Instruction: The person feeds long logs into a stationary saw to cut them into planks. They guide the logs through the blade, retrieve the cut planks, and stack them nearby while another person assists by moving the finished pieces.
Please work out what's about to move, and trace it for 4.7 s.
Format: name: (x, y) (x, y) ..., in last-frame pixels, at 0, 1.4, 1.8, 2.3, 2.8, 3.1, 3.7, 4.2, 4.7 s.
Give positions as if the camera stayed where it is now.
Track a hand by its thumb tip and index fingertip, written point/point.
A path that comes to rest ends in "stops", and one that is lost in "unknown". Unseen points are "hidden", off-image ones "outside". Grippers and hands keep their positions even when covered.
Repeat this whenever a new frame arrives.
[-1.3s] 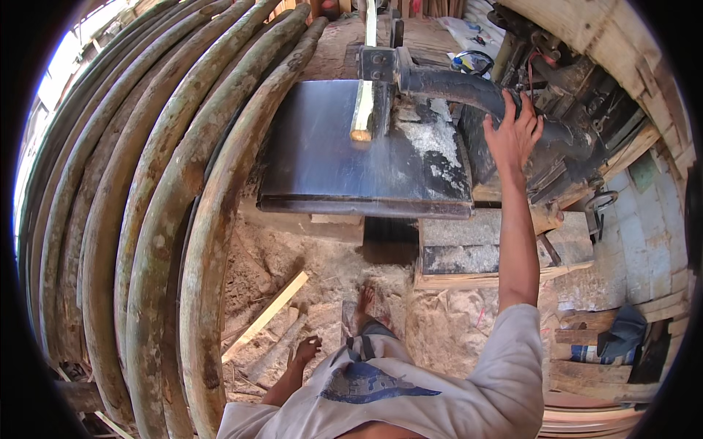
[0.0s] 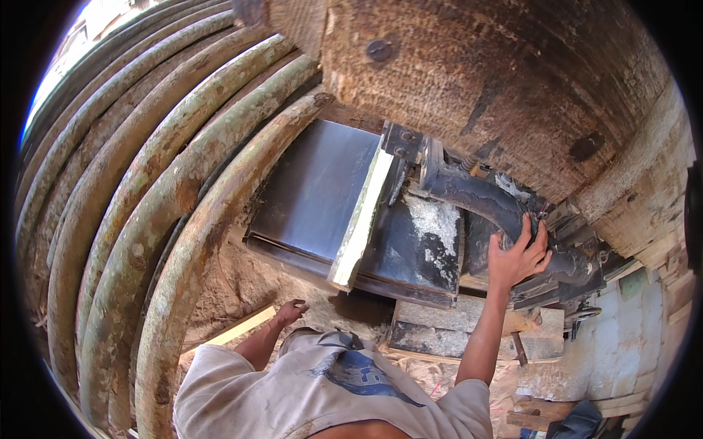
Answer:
long sawn timber with bark edge: (367, 203) outside outside hidden hidden hidden hidden hidden hidden
thin pale wood strip: hidden (352, 316) (336, 372) (319, 437) outside outside outside stops
left hand: (308, 307)/(303, 303) (280, 411)/(286, 383) outside/(272, 418) outside outside outside unknown
right hand: (506, 233)/(527, 216) (323, 406)/(335, 390) (317, 438)/(327, 423) outside outside outside unknown

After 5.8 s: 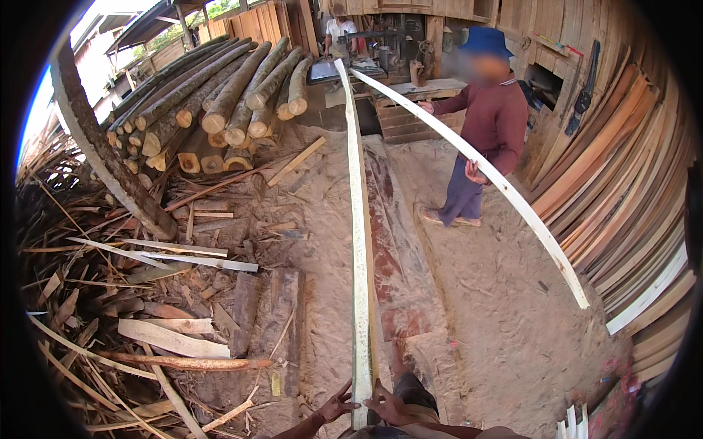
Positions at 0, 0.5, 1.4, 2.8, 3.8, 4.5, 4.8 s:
long sawn timber with bark edge: (359, 219) (356, 140) (333, 76) (333, 76) (345, 64) (345, 69) (348, 74)
left hand: (360, 404)/(353, 381) (354, 232)/(355, 239) (349, 151)/(345, 163) (336, 128)/(333, 135) (346, 79)/(342, 85) (350, 99)/(346, 104) (352, 108)/(348, 114)
right hand: (365, 403)/(381, 380) (367, 220)/(370, 219) (407, 133)/(411, 138) (404, 129)/(409, 132) (354, 83)/(358, 86) (358, 99)/(361, 104) (361, 111)/(365, 116)

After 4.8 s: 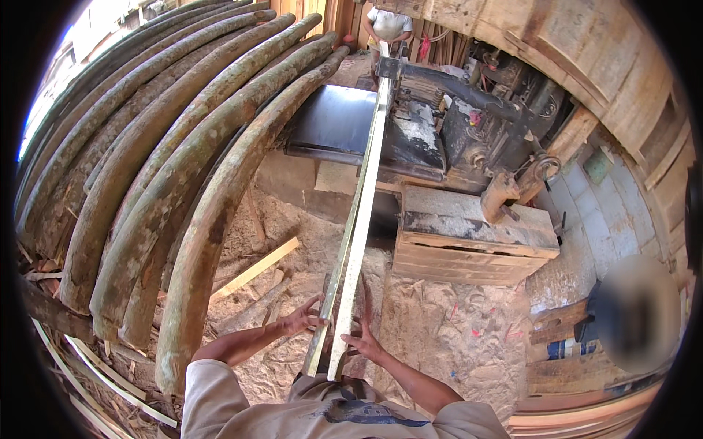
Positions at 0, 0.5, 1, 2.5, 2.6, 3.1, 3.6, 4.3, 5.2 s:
long sawn timber with bark edge: (355, 209) (338, 318) (311, 429) hidden hidden hidden hidden outside hidden
pale sawn plank: (366, 209) (351, 296) (326, 400) hidden hidden hidden outside outside hidden
left hand: (327, 322)/(322, 300) (310, 414)/(308, 387) outside unknown
right hand: (342, 337)/(354, 319) (325, 422)/(337, 400) outside unknown

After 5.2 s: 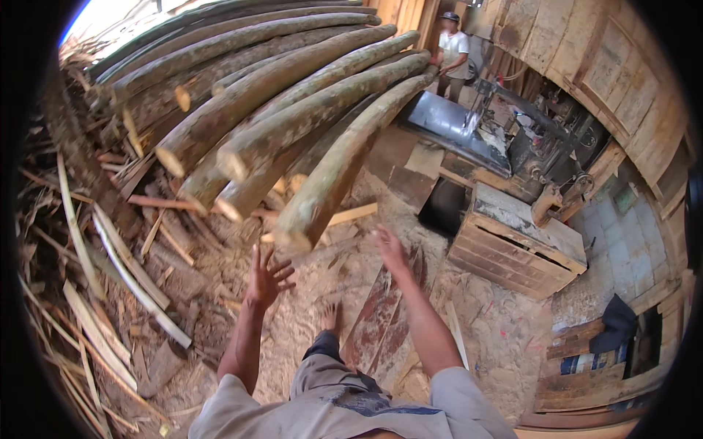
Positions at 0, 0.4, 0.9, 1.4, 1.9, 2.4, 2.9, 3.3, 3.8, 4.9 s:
long knotted log: (349, 148) (380, 112) (425, 123) (434, 138) (429, 138) (458, 121) (456, 105) (457, 86) (459, 71) (480, 87)
dark rod-shaped tool: (558, 217) (558, 217) (558, 217) (558, 217) (558, 217) (554, 229) (535, 214) (478, 121) (456, 111) (549, 233)
left hand: (251, 253)/(271, 255) (266, 247)/(281, 247) (282, 247)/(291, 249) (303, 240)/(309, 246) (318, 231)/(318, 243) (392, 172)/(384, 188) (431, 133)/(429, 145) (402, 192)/(400, 203) (371, 246)/(368, 259) (413, 247)/(404, 252)
right hand: (372, 236)/(375, 230) (362, 184)/(346, 194) (392, 228)/(371, 236) (400, 255)/(393, 267) (528, 222)/(533, 224) (552, 250)/(558, 241) (528, 241)/(535, 238) (477, 136)/(477, 140) (454, 134)/(461, 131) (538, 247)/(545, 242)

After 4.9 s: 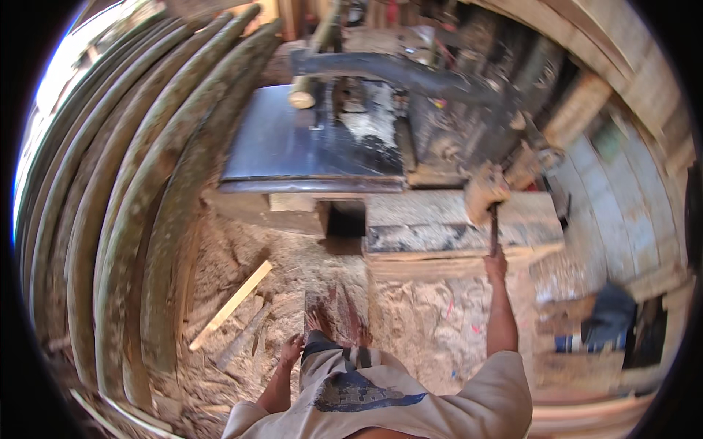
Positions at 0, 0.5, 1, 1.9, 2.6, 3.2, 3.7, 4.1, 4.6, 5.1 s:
long knotted log: (319, 49) (319, 49) (319, 49) (319, 49) (292, 150) (283, 142) (268, 195) (257, 260) (251, 346) (259, 426)
thin bark offcut: hidden hidden hidden hidden hidden (310, 192) (304, 229) (298, 263) (295, 315) (296, 379)
left hand: (301, 339)/(298, 338) (297, 355)/(297, 353) (254, 355)/(255, 354) (260, 263)/(261, 266) (269, 190)/(280, 203) (270, 262)/(282, 255) (275, 335)/(281, 313) (277, 385)/(280, 361) (280, 432)/(281, 407) outside
right hand: (482, 254)/(492, 240) (408, 288)/(415, 280) (344, 348)/(346, 345) (350, 275)/(351, 278) (336, 240)/(338, 242) (304, 240)/(290, 253) (290, 313)/(286, 317) (289, 367)/(285, 361) (290, 420)/(288, 407) outside

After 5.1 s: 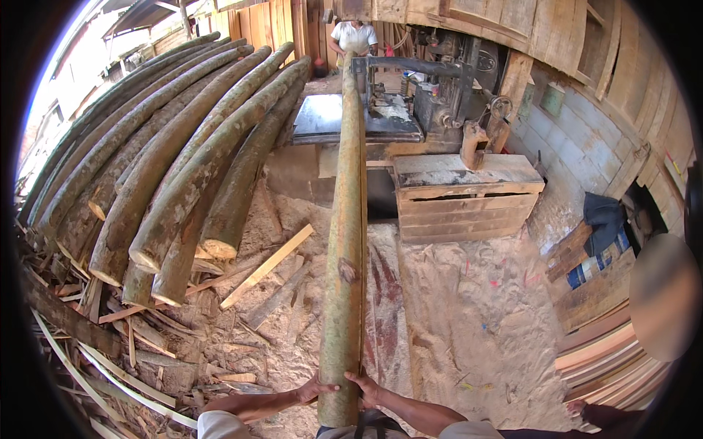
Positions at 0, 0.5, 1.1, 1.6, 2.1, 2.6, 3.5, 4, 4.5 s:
long knotted log: (347, 230) (345, 293) (345, 395) outside outside hidden (315, 435) (317, 248) (317, 181)
thin bark offcut: (364, 241) (365, 308) (371, 403) outside outside hidden hidden hidden hidden
left hand: (338, 388)/(336, 368) outside/(336, 426) outside outside unknown
right hand: (345, 374)/(348, 364) outside/(341, 422) outside outside unknown

